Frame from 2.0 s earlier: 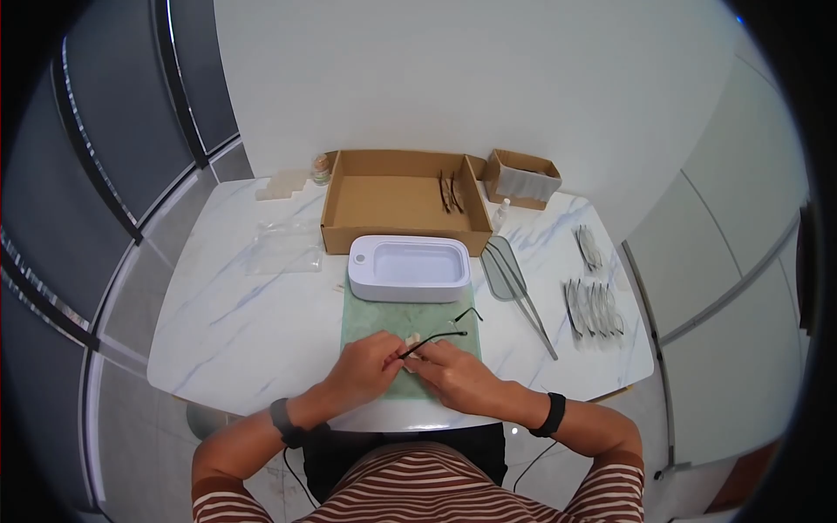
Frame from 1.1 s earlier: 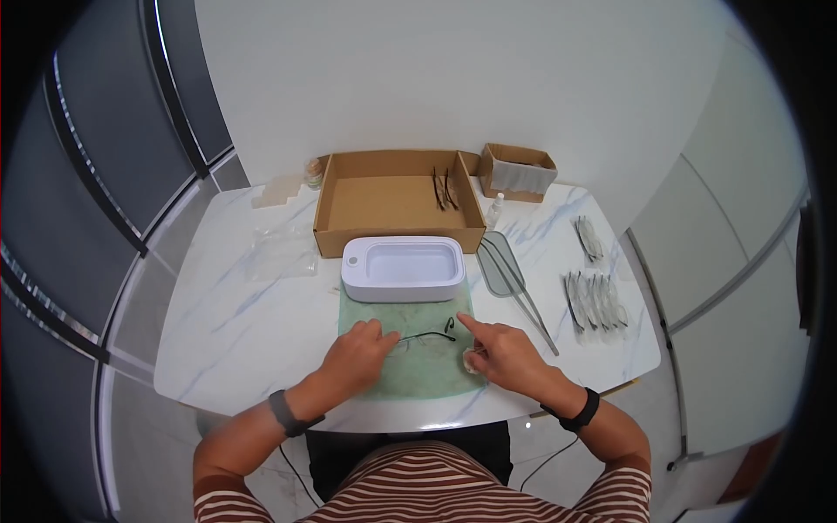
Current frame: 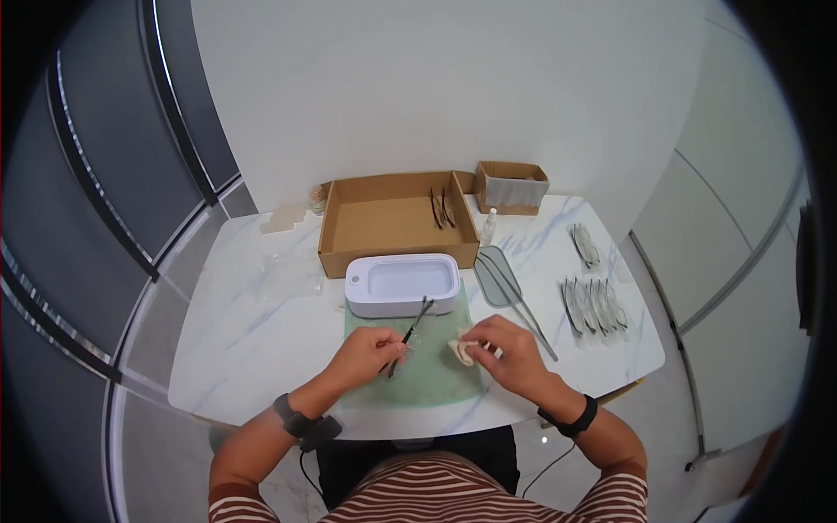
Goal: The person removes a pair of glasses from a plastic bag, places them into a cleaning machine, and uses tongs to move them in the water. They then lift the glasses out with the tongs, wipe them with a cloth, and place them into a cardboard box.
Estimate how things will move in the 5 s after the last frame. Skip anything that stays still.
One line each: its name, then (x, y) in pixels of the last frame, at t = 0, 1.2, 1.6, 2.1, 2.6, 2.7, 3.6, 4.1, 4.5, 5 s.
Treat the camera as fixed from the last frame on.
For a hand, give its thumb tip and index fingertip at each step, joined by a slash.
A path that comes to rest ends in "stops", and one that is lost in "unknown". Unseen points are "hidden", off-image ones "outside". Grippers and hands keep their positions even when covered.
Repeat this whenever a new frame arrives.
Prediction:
black-framed glasses: (411, 335) (423, 321) (426, 341) (426, 330) (413, 312) (403, 303) (415, 199) (423, 214) stops
beige wiping cloth: (463, 349) (412, 362) (430, 324) (423, 333) (416, 351) (428, 345) (442, 352) stops
left hand: (404, 348)/(403, 353) (417, 340)/(425, 344) (420, 354)/(426, 356) (419, 347)/(426, 352) (408, 328)/(414, 335) (398, 316)/(403, 324) (407, 206)/(405, 209) (416, 217)/(415, 223) (415, 218)/(412, 219) (426, 133)/(418, 144)
right hand: (469, 355)/(464, 344) (418, 390)/(398, 381) (441, 332)/(428, 318) (435, 343)/(423, 331) (430, 374)/(413, 367) (439, 361)/(425, 351) (437, 189)/(427, 185) (438, 190)/(431, 191) (444, 194)/(440, 193) (546, 157)/(544, 163)

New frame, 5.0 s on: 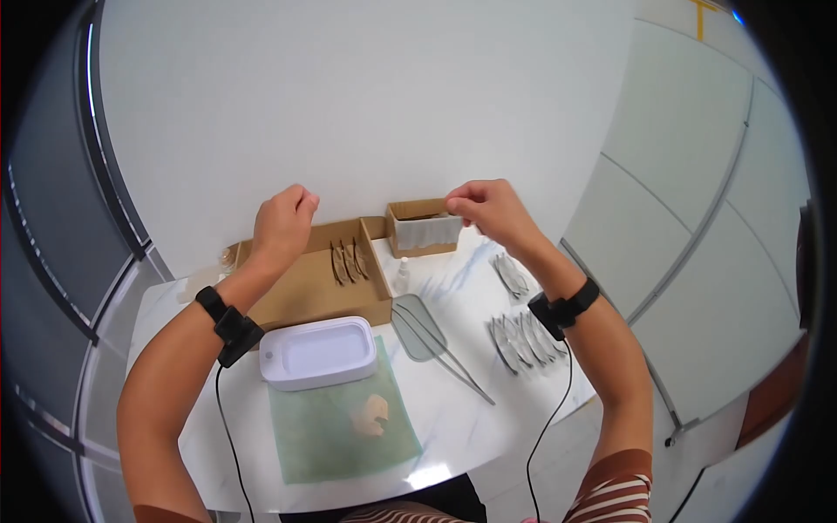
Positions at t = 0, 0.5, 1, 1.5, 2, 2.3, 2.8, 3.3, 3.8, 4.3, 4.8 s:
black-framed glasses: (505, 277) (505, 277) (505, 269) (492, 248) (373, 369) (321, 413) (315, 388) (329, 389) (327, 390) (336, 338) (321, 345)
clear plastic bag: (505, 277) (505, 277) (505, 267) (492, 246) (368, 366) (315, 414) (311, 388) (322, 390) (317, 392) (242, 366) (256, 398)
left hand: (314, 195)/(308, 207) (475, 271)/(484, 269) (502, 282)/(504, 284) (467, 259)/(466, 256) (325, 342)/(327, 323) (278, 396)/(285, 393) (265, 386)/(273, 386) (279, 388)/(287, 387) (268, 387)/(277, 387) (200, 365)/(209, 367) (211, 389)/(220, 390)
right hand: (452, 205)/(450, 210) (529, 283)/(531, 279) (517, 284)/(523, 281) (512, 254)/(513, 255) (411, 362)/(415, 356) (349, 399)/(352, 394) (367, 384)/(362, 382) (372, 385)/(367, 382) (370, 391)/(369, 388) (377, 331)/(377, 332) (349, 330)/(352, 332)

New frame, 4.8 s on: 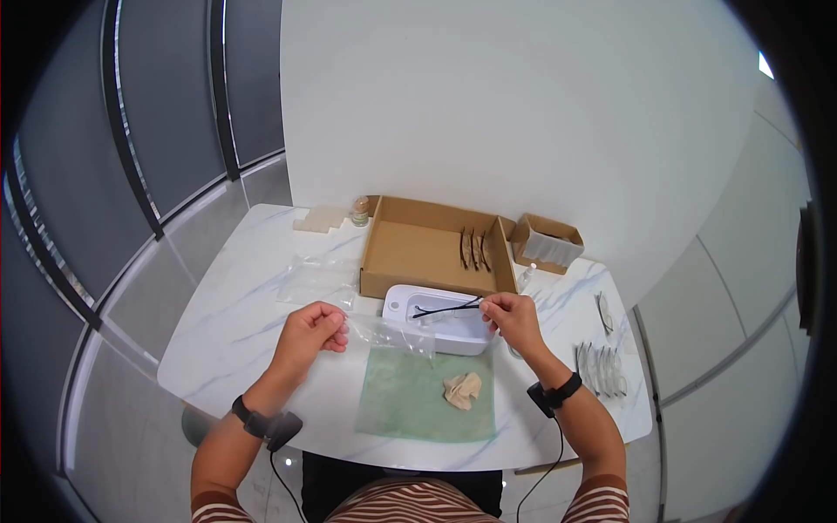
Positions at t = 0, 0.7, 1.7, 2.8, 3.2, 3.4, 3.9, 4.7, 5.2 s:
clear plastic bag: (390, 335) (370, 350) (326, 270) stops
long metal tongs: (555, 370) (555, 370) (555, 370) (555, 370) (555, 370) (555, 370) (542, 359) (565, 329) (522, 305)
left hand: (335, 312)/(341, 317) (325, 332)/(329, 333) (297, 261)/(297, 257) (398, 341)/(404, 300) (398, 339)/(403, 299) (400, 336)/(404, 294) (321, 232)/(324, 256) (361, 241)/(344, 266) (404, 303)/(400, 276)
right hand: (482, 306)/(481, 308) (511, 343)/(508, 339) (492, 350)/(488, 347) (511, 352)/(519, 316) (528, 356)/(534, 324) (531, 358)/(539, 327) (540, 364)/(551, 343) (566, 348)/(566, 325) (524, 321)/(520, 301)

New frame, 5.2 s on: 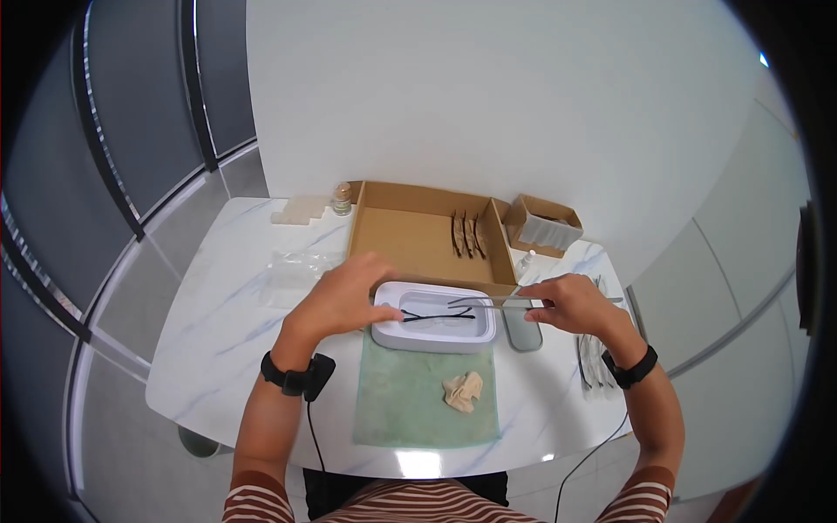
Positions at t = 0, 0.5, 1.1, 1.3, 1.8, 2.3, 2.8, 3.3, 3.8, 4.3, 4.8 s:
long metal tongs: (526, 302) (520, 304) (524, 302) (531, 304) (528, 316) (522, 318) (518, 315) (523, 313) stops
left hand: (396, 307)/(390, 276) (390, 338)/(390, 291) stops
right hand: (529, 320)/(523, 297) (521, 321)/(514, 298) (520, 317)/(511, 300) (523, 317)/(517, 300) (517, 329)/(511, 311) (516, 331)/(506, 313) (518, 332)/(515, 311) (523, 330)/(520, 309) (526, 320)/(523, 305) (518, 324)/(514, 310) (520, 319)/(518, 301)

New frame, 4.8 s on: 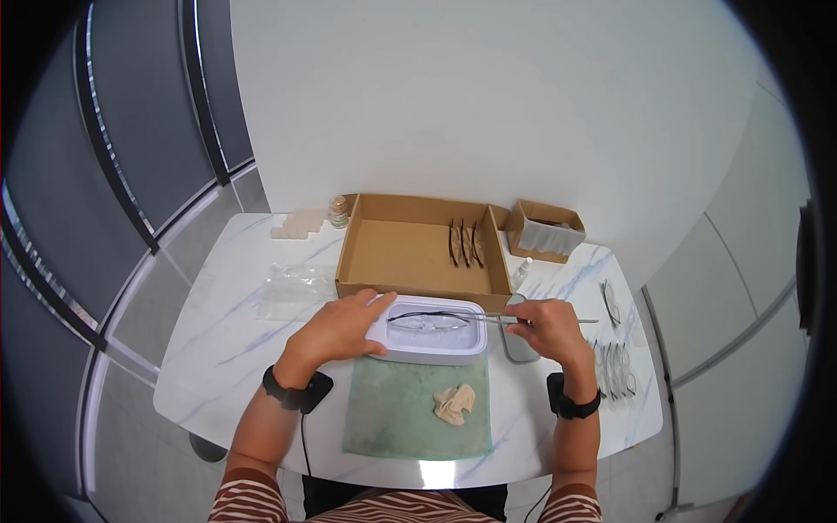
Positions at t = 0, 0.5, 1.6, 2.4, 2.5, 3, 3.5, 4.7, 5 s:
black-framed glasses: (428, 319) (426, 328) (421, 337) (429, 332) (428, 332) (432, 323) (430, 328) (425, 339) (424, 330)
long metal tongs: (514, 319) (526, 320) (514, 335) (507, 313) (508, 314) (518, 311) (515, 330) (507, 335) (506, 331)
right hand: (511, 330)/(509, 313) (528, 333)/(521, 312) (511, 347)/(503, 327) (504, 327)/(491, 307) (503, 327)/(489, 307) (513, 323)/(504, 306) (505, 344)/(500, 324) stops

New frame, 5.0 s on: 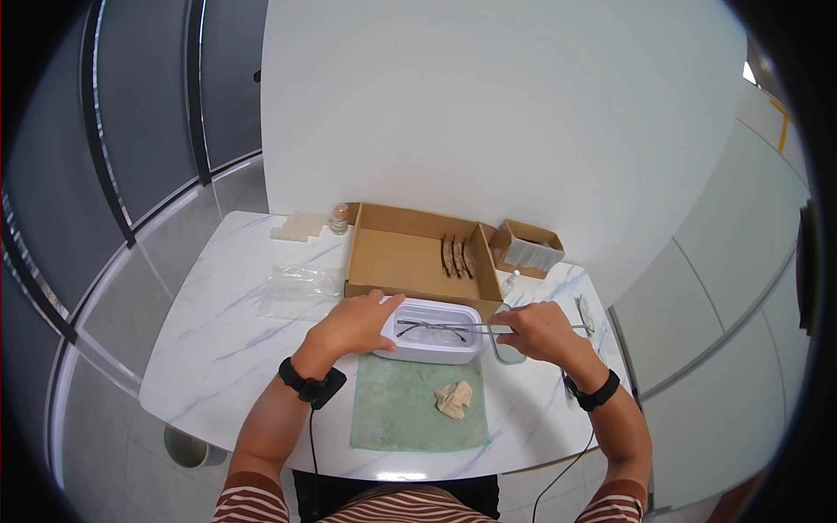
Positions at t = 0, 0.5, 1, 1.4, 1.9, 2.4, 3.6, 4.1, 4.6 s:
black-framed glasses: (432, 328) (432, 322) (444, 284) (442, 311) (419, 367) (417, 378) stops
long metal tongs: (506, 328) (510, 327) (529, 309) (524, 330) (510, 379) (496, 389) (527, 356) (528, 354) (532, 360)
left hand: (390, 349)/(398, 297) (390, 349)/(397, 293) (389, 348)/(393, 280) (389, 346)/(390, 283) (372, 306)/(373, 280) (381, 314)/(382, 293) (385, 344)/(391, 296) stops
right hand: (501, 343)/(496, 325) (500, 340)/(494, 322) (523, 323)/(520, 306) (515, 341)/(513, 327) (504, 388)/(501, 373) (492, 401)/(487, 383) (526, 366)/(531, 350) (527, 350)/(529, 346) (461, 407)/(459, 392)

